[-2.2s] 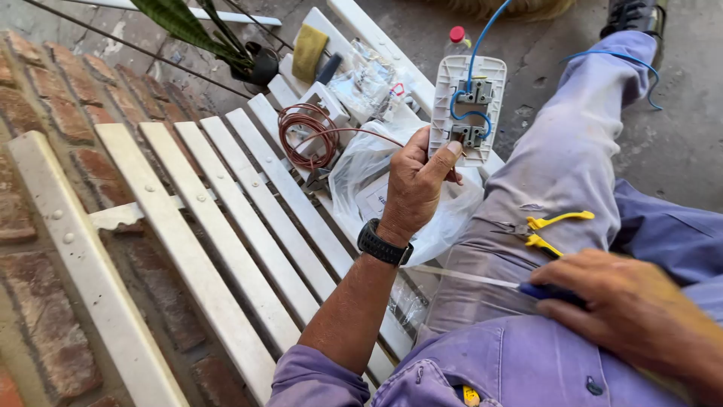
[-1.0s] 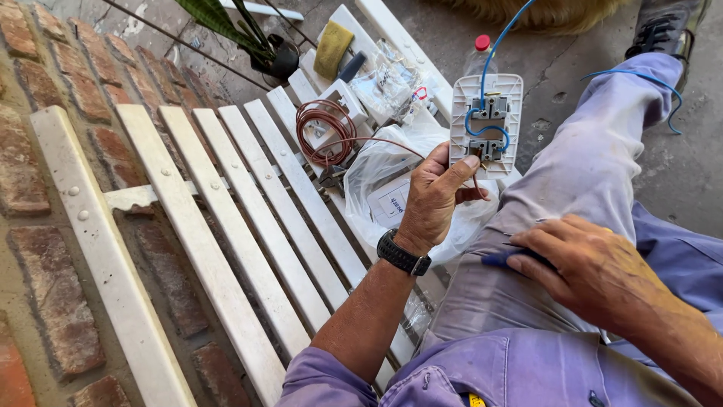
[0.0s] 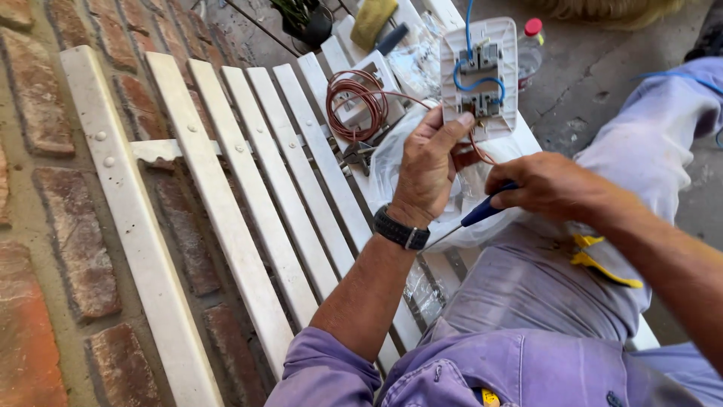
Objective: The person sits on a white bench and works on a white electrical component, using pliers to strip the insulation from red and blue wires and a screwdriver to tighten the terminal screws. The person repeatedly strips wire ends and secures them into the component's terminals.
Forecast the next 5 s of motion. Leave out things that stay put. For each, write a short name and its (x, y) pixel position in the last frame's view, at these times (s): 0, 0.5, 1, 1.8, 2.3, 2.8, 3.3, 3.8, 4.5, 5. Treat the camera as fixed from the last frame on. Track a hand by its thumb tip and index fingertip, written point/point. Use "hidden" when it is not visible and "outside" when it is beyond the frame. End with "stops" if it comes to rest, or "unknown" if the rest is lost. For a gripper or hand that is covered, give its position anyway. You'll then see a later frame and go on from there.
white switch plate with blue wire: (479, 79) (465, 85) (474, 96) (503, 111) (508, 123) (496, 111) (499, 114) (506, 122) (494, 121) (487, 123)
blue-handled screwdriver: (474, 215) (488, 209) stops
left hand: (469, 118)/(461, 121) (480, 127)/(480, 116) (476, 131)/(480, 109) (499, 136)/(510, 127) (493, 135)/(506, 138) (477, 127)/(489, 133) (477, 129)/(490, 134) (484, 137)/(494, 136) stops
right hand: (497, 207)/(491, 198) (510, 179)/(517, 146) (514, 175)/(515, 172) (535, 125)/(550, 144) (537, 147)/(552, 142) (521, 180)/(515, 179) (529, 167)/(527, 163) (558, 147)/(554, 157) (576, 126)/(553, 117) (567, 123)/(566, 122)

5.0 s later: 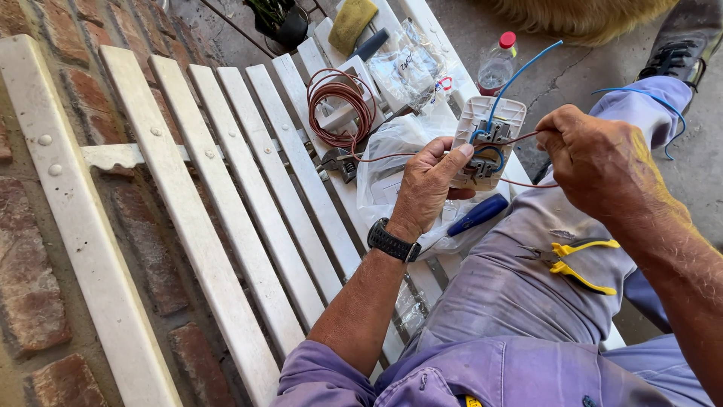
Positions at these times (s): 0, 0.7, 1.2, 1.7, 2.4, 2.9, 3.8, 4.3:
white switch plate with blue wire: (487, 142) (471, 160) (510, 213) stops
yellow-handled pliers: (566, 259) (566, 259) (566, 259) (566, 259) (557, 214) (550, 206) (543, 206) (553, 214)
left hand: (467, 149)/(473, 145) (451, 158)/(458, 160) (494, 166)/(497, 159) (484, 161)/(487, 164) (509, 178)/(511, 179) (513, 176)/(511, 180) (521, 202)/(509, 171) (513, 218)/(557, 180)
right hand: (546, 136)/(544, 135) (529, 160)/(522, 158) (520, 165)/(511, 161) (556, 291)/(561, 239) (551, 234)/(542, 234) (542, 225)/(533, 217) (532, 222)/(538, 224) (534, 226)/(542, 212)

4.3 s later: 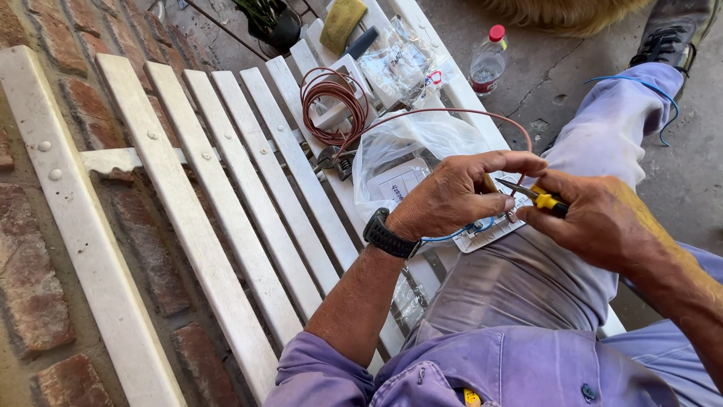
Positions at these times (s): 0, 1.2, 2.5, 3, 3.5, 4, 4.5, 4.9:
yellow-handled pliers: (543, 200) (564, 185) (631, 143) (561, 180) (550, 183) (557, 176) (556, 189) (552, 193)
left hand: (503, 205)/(544, 165) (466, 187)/(499, 146) (548, 187)/(552, 181) (537, 174)/(542, 172) (527, 174)/(534, 174) (537, 184)/(537, 173) stops
right hand: (526, 214)/(534, 200) (566, 204)/(562, 189) (558, 184)/(569, 170) (546, 196)/(530, 187) (536, 199)/(520, 186) (548, 187)/(556, 146) (548, 206)/(565, 186) (541, 204)/(560, 200)

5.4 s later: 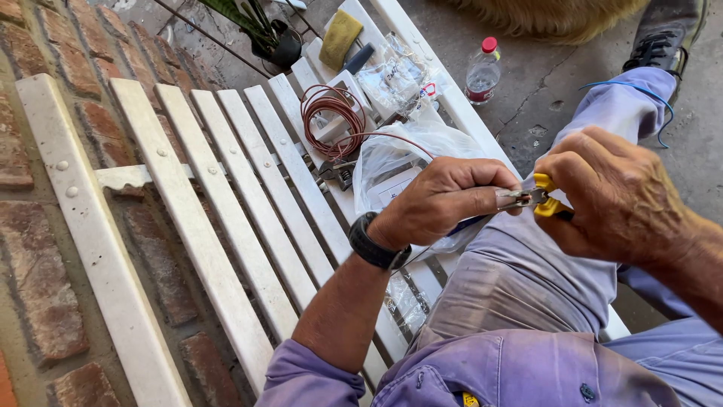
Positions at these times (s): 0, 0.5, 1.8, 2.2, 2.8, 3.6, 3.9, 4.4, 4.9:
yellow-handled pliers: (543, 196) (541, 178) (489, 214) (507, 185) (518, 220) (536, 273) stops
coil of reddish-brown wire: (333, 122) (331, 123) (227, 202) (147, 317) (335, 133) (347, 122) (341, 120) stops
left hand: (513, 197)/(521, 210) (517, 174)/(522, 180) (346, 201)/(355, 202) (248, 267)/(251, 250) (430, 127)/(447, 110) (515, 182)/(511, 198) (520, 196)/(516, 209) (529, 190)/(524, 192) (526, 187)/(523, 193)
right hand: (536, 192)/(546, 176) (520, 197)/(543, 192) (483, 233)/(476, 206) (497, 203)/(497, 170) unknown

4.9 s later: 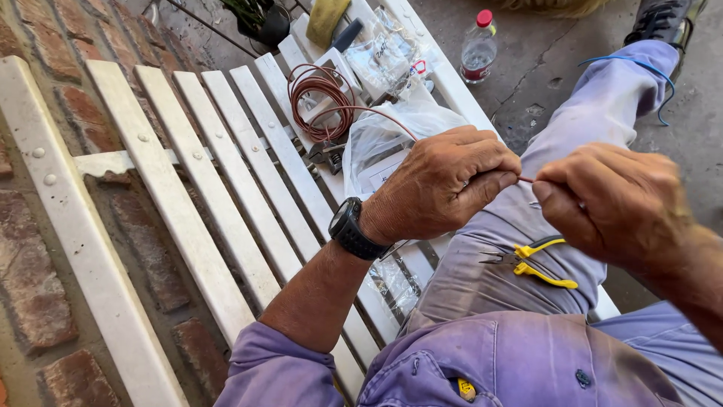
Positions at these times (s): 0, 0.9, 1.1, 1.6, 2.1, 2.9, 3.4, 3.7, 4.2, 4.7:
white switch plate with blue wire: (463, 189) (463, 189) (463, 189) (463, 189) (463, 189) (458, 178) (455, 190) (508, 198) (517, 149) (483, 171)
left hand: (517, 174)/(513, 179) (494, 163)/(493, 174) (497, 167)/(496, 173) (505, 142)/(509, 132) (444, 136)/(451, 143) (453, 210)/(436, 166) (446, 220)/(439, 170) (503, 224)/(500, 154) (477, 164)/(454, 82) (454, 139)/(479, 136)
right hand: (544, 176)/(549, 184) (520, 165)/(528, 166) (531, 172)/(525, 186) (548, 149)/(527, 156) (537, 91)/(537, 94) (606, 92)/(585, 98) (588, 101)/(575, 118) (541, 138)/(529, 147) (568, 127)/(561, 133) (535, 155)/(527, 160)

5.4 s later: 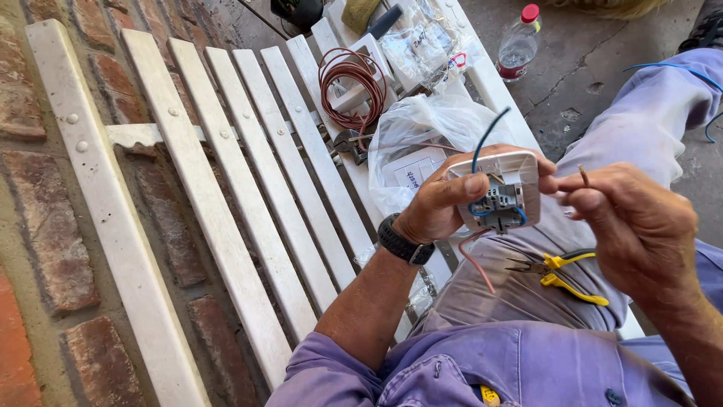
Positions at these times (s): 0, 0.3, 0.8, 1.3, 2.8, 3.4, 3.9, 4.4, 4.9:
white switch plate with blue wire: (495, 192) (485, 196) (476, 199) (476, 197) (488, 187) (493, 189) (489, 188) (503, 183) (510, 178)
left hand: (486, 186)/(545, 165) (470, 193)/(539, 176) (436, 182)/(519, 190) (437, 147)/(526, 192) (455, 115)/(532, 156) (478, 125)/(501, 124) (490, 159)/(518, 162) (494, 203)/(510, 172) (500, 186)/(510, 151)
right hand: (577, 186)/(558, 187) (583, 198)/(579, 168) (540, 221)/(521, 208) (538, 217)/(520, 209) (498, 245)/(508, 204) (503, 208)/(509, 202) (521, 198)/(526, 168) (536, 184)/(530, 167) (541, 183)/(538, 173)

